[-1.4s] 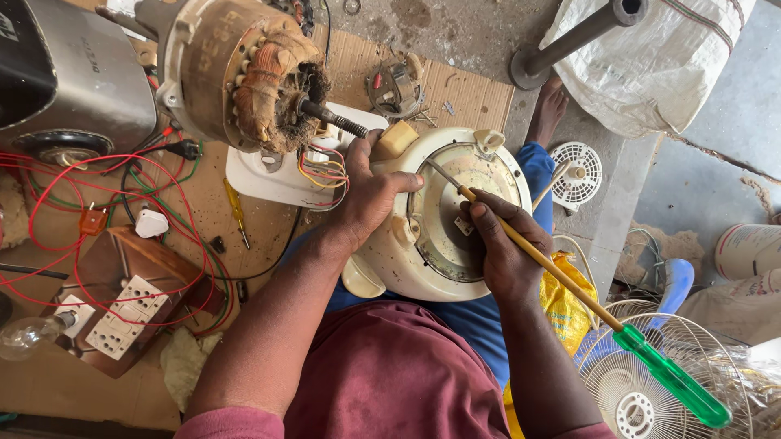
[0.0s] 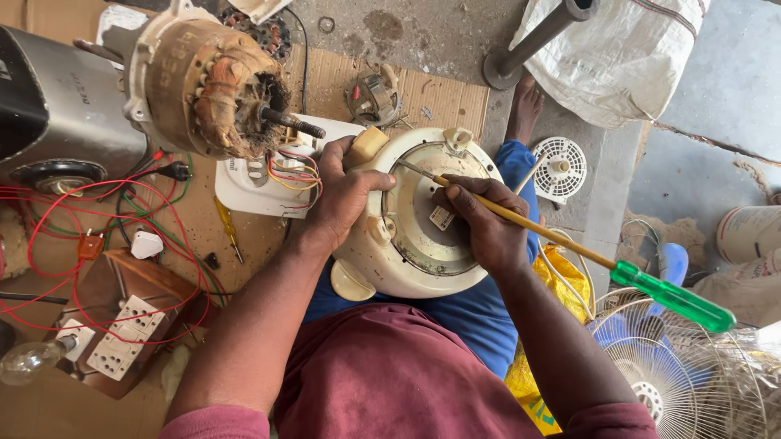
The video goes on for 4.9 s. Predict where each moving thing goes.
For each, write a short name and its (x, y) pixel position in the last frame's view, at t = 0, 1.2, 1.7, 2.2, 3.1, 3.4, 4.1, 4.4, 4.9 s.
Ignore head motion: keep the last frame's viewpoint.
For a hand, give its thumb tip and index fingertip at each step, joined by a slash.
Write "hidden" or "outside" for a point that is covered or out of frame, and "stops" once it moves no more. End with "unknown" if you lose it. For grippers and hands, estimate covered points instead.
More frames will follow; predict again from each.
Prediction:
long screwdriver with green handle and yellow shaft: (569, 244) (601, 187) (585, 207) (602, 178) (726, 245) (624, 290) (453, 333) stops
left hand: (390, 180)/(362, 141) (385, 181)/(358, 141) (384, 181)/(360, 143) (385, 180)/(357, 143) (383, 182)/(355, 132) (388, 185)/(395, 166) (387, 179)/(393, 167) (387, 175)/(363, 130) (393, 170)/(365, 126)
right hand: (459, 190)/(452, 182) (441, 176)/(439, 168) (447, 180)/(441, 172) (437, 171)/(438, 162) (600, 205)/(576, 195) (552, 330)/(542, 319) (527, 251)/(525, 234) (482, 150)/(479, 134) (471, 145)/(464, 139)

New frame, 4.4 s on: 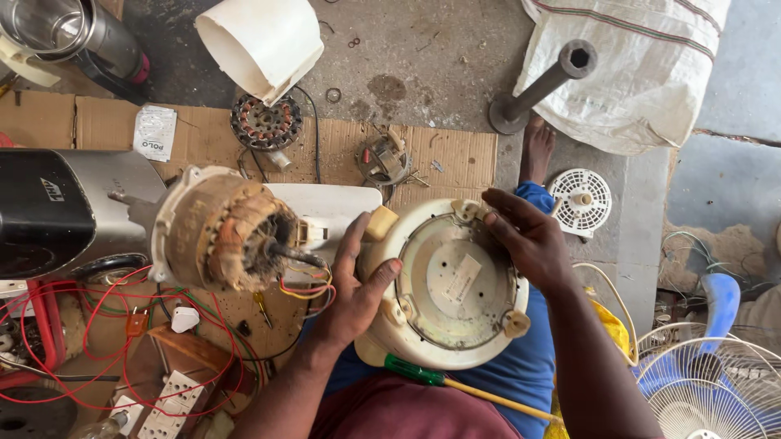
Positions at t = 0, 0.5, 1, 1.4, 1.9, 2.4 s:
cream round mixer grinder base: (447, 284) (447, 282) (444, 289) (448, 314) (466, 311) (457, 313)
left hand: (396, 265)/(370, 216) (402, 257)/(372, 210) (408, 251)/(371, 206) (472, 274)/(474, 238) (506, 257)/(473, 236) (497, 240)/(470, 236)
right hand: (493, 219)/(489, 199) (481, 213)/(474, 204) (482, 235)/(470, 207) (496, 278)/(485, 245) (538, 341)/(546, 300) (500, 387)/(525, 319)

